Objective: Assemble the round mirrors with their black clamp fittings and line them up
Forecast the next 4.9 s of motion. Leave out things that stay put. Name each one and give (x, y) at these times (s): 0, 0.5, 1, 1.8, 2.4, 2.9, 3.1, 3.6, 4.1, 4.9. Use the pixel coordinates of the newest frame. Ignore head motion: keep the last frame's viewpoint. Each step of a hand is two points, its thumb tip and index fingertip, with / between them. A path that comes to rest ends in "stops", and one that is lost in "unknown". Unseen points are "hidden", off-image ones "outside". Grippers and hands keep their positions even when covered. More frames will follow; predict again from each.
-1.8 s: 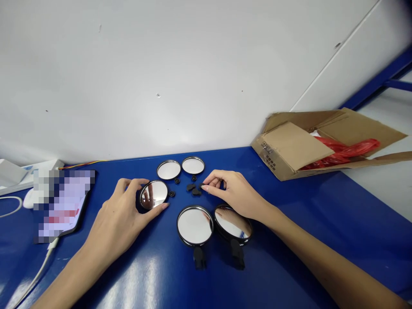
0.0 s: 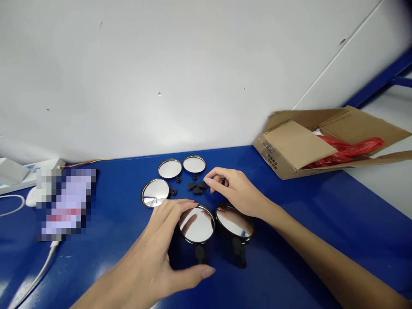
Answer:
round black-rimmed mirror: (197, 225) (193, 224) (190, 220) (175, 203) (172, 214) (170, 219) (175, 231) (163, 213) (150, 195) (155, 191)
black clamp fitting: (201, 254) (198, 254) (196, 250) (191, 230) (198, 226) (199, 240) (200, 247) (216, 205) (226, 179) (225, 184)
left hand: (205, 263)/(200, 207) (202, 263)/(190, 203) (199, 254)/(187, 201) (192, 222)/(166, 178) (184, 219)/(175, 184) (187, 228)/(183, 195) (181, 246)/(192, 208) (174, 223)/(178, 193) (172, 198)/(158, 180) (177, 199)/(157, 170)
right hand: (206, 179)/(206, 185) (207, 179)/(207, 186) (207, 178)/(207, 186) (189, 232)/(200, 239) (187, 228)/(200, 227) (191, 235)/(206, 237) (193, 258)/(211, 257) (209, 186)/(205, 196) (210, 178)/(212, 182) (209, 183)/(208, 185)

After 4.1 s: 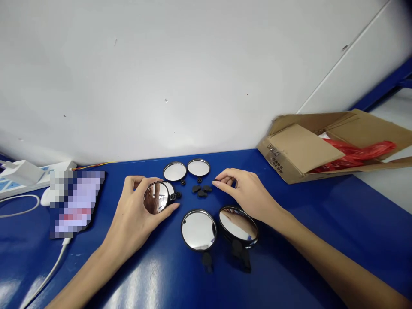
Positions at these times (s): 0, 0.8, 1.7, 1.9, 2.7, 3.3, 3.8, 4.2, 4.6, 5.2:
round black-rimmed mirror: (199, 230) (199, 230) (199, 230) (199, 230) (199, 230) (199, 230) (199, 229) (189, 220) (174, 206) (180, 214)
black clamp fitting: (230, 183) (230, 187) (230, 187) (230, 189) (230, 188) (216, 187) (213, 190) stops
black clamp fitting: (207, 260) (207, 260) (207, 260) (207, 260) (207, 260) (207, 260) (208, 260) (202, 251) (196, 228) (206, 231)
left hand: (177, 201)/(163, 182) (182, 202)/(163, 173) (175, 202)/(161, 176) (175, 203)/(160, 175) (172, 200)/(159, 175) (196, 241)/(195, 204) (209, 276)/(207, 215) (202, 257)/(192, 197) (199, 226)/(171, 184) (184, 215)/(184, 185)
right hand: (214, 182)/(216, 185) (213, 186)/(212, 188) (213, 186)/(213, 188) (214, 187)/(213, 188) (215, 185)/(215, 189) (220, 178)/(214, 187) (216, 181)/(212, 191) (216, 178)/(214, 188) (201, 233)/(204, 229) (197, 229)/(215, 238)

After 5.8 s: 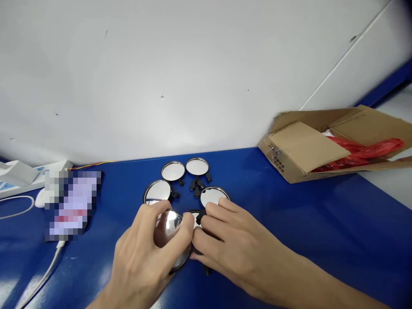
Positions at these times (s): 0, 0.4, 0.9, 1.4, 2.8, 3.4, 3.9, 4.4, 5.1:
round black-rimmed mirror: (171, 238) (172, 253) (158, 217) (162, 217) (162, 217) (162, 216) (166, 223) (194, 159) (196, 164)
black clamp fitting: (203, 259) (204, 282) (217, 182) (212, 177) (204, 185) hidden hidden hidden hidden
left hand: (172, 225)/(189, 215) (178, 238)/(195, 242) (167, 209)/(178, 201) (168, 211)/(180, 200) (167, 212)/(179, 198) (167, 214)/(177, 193) (166, 216)/(179, 197) (159, 198)/(144, 169) (163, 203)/(150, 172)
right hand: (191, 247)/(200, 244) outside/(214, 294) (211, 182)/(206, 183) (210, 180)/(214, 180) (211, 186)/(205, 186) (203, 198)/(199, 195) (179, 236)/(187, 236) (202, 172)/(209, 175) (201, 175)/(208, 177)

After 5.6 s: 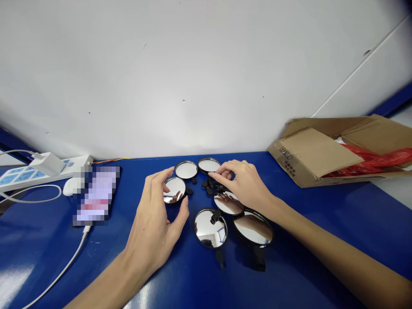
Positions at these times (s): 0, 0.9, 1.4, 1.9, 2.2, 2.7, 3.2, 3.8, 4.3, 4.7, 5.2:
round black-rimmed mirror: (229, 203) (224, 205) (220, 199) (219, 222) (177, 178) (165, 172) (172, 183) (173, 185) (182, 187) (197, 205) (196, 236)
black clamp fitting: (216, 216) (210, 219) (210, 220) (202, 206) (198, 198) (190, 186) (195, 190) (196, 190) (206, 195) (226, 212) (232, 225)
left hand: (182, 198)/(175, 169) (207, 227)/(208, 233) (207, 226)/(204, 233) (212, 221)/(211, 216) (177, 181)/(175, 179) (169, 174)/(161, 173) (182, 181)/(167, 168) (183, 182)/(167, 170) (202, 206)/(178, 168) (216, 221)/(193, 183) (206, 236)/(214, 216)
right hand: (211, 172)/(219, 180) (226, 188)/(237, 202) (225, 192)/(227, 193) (221, 209)/(221, 206) (232, 181)/(217, 183) (228, 203)/(208, 199) (225, 201)/(205, 187) (243, 180)/(216, 185) (235, 176)/(222, 187) (216, 219)/(220, 217) (214, 243)/(227, 247)

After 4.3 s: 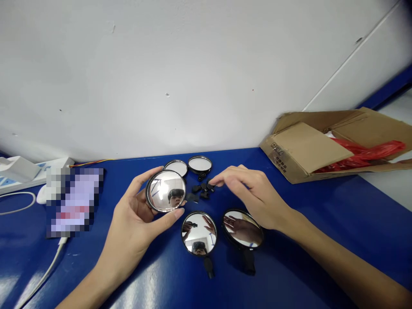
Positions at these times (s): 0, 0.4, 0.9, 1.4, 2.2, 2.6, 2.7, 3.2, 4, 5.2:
round black-rimmed mirror: (166, 191) (184, 208) (182, 241) (177, 266) (172, 235) (173, 235) (172, 233) (174, 230) (173, 226) (172, 169)
black clamp fitting: (192, 198) (214, 216) (218, 230) (225, 251) (215, 183) (211, 190) (210, 189) (211, 188) hidden hidden
left hand: (186, 211)/(163, 169) (202, 228)/(177, 185) (193, 242)/(201, 221) (212, 280)/(213, 260) (182, 230)/(196, 219) (179, 230)/(197, 216) (178, 231)/(197, 215) (179, 227)/(193, 204) (174, 219)/(186, 198) (166, 199)/(155, 175)
right hand: (222, 177)/(210, 188) (202, 225)/(208, 221) (198, 251)/(214, 254) (213, 264)/(213, 275) (212, 186)/(209, 183) (212, 190)/(203, 189) (212, 190)/(202, 188) (210, 191)/(203, 185) (191, 237)/(195, 230) (190, 179)/(192, 182)

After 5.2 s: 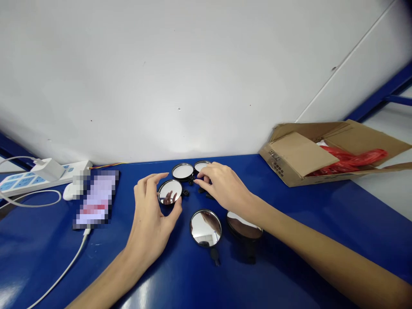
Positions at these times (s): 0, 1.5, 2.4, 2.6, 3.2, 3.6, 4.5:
round black-rimmed mirror: (205, 228) (192, 227) (189, 229) (192, 231) (191, 230) (187, 221) (191, 225)
black clamp fitting: (214, 256) (214, 227) (225, 184) (222, 185) (222, 195) (218, 195) (221, 193)
left hand: (178, 196)/(169, 175) (203, 233)/(207, 205) (192, 232)/(209, 215) (193, 238)/(213, 220) (192, 237)/(212, 219) (197, 220)/(195, 189) (217, 241)/(198, 192)
right hand: (197, 181)/(199, 183) (205, 231)/(217, 228) (221, 182)/(213, 181) (221, 187)/(224, 188) (221, 194)/(223, 194) (218, 193)/(222, 194) (219, 227)/(213, 230)

